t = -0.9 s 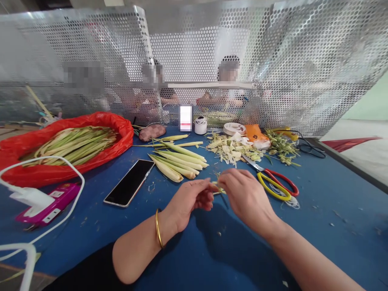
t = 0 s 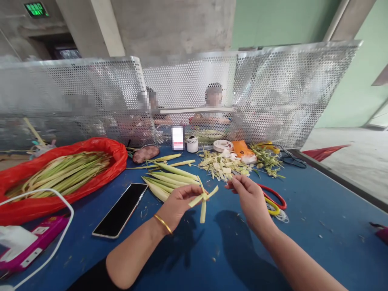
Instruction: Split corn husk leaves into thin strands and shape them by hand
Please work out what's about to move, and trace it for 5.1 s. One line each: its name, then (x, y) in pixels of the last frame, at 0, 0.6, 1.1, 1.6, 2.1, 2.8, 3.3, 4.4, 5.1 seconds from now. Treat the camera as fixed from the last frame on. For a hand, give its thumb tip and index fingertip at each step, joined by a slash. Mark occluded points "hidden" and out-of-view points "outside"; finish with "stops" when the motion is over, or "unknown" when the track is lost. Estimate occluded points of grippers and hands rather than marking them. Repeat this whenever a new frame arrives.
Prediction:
knotted corn husk strip piece: (204, 197) (206, 198) (209, 200) (208, 199) (207, 200) (209, 205) (206, 201) (211, 203) (211, 205)
left hand: (206, 197)/(207, 196) (208, 199)/(211, 195) (210, 201)/(211, 195) (194, 186)/(208, 195) (208, 196)/(211, 196) (213, 207)/(213, 199) (208, 199)/(210, 197) (213, 209)/(211, 196) (215, 204)/(212, 204)
right hand: (231, 178)/(230, 184) (220, 188)/(220, 197) (212, 197)/(213, 204) (214, 197)/(214, 204) (227, 188)/(224, 192) (214, 202)/(212, 208) (214, 206)/(205, 203) (212, 201)/(217, 205) (211, 202)/(214, 209)

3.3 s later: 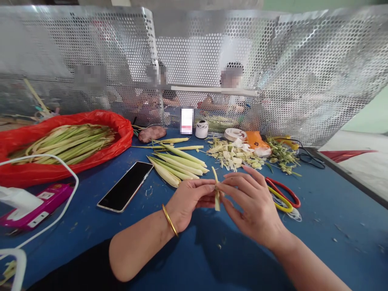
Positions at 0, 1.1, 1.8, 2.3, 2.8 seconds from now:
left hand: (220, 186)/(221, 184) (224, 197)/(221, 184) (227, 193)/(223, 192) (222, 191)/(217, 192) (220, 191)/(216, 193)
right hand: (226, 195)/(216, 190) (224, 189)/(228, 194) (222, 189)/(225, 197) (223, 189)/(221, 183) (229, 193)/(217, 192)

